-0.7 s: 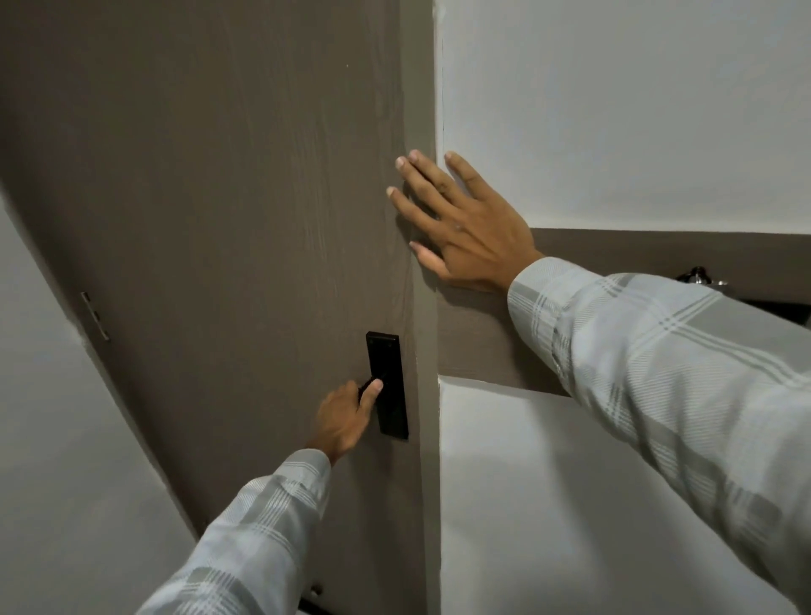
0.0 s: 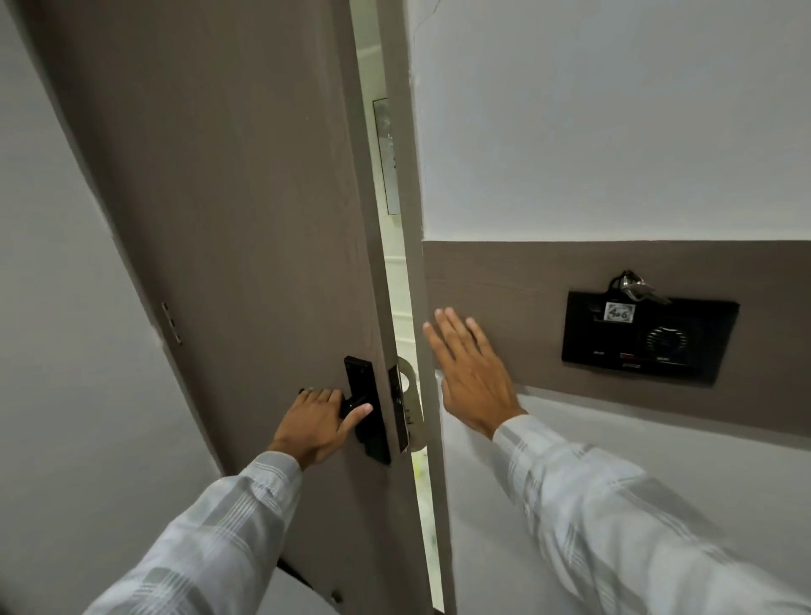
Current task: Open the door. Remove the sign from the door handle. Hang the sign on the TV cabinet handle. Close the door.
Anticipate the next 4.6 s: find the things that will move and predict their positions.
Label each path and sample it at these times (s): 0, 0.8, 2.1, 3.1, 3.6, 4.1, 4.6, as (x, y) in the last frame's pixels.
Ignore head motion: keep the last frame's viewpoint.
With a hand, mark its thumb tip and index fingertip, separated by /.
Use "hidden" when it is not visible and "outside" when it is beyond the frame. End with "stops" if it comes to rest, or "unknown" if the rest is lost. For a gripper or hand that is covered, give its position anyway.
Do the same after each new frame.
brown door with black lever handle: (247, 279) (196, 324) (318, 590) (318, 590) (318, 590) (318, 590) (132, 303)
white do-not-disturb sign: (412, 406) (311, 464) outside hidden hidden hidden hidden
left hand: (364, 405)/(340, 415) (275, 501)/(228, 444) outside outside outside (328, 565)/(311, 494) (212, 519)/(127, 482)
right hand: (448, 372)/(431, 321) (312, 467)/(322, 423) outside outside outside (499, 477)/(487, 425) (144, 431)/(83, 372)

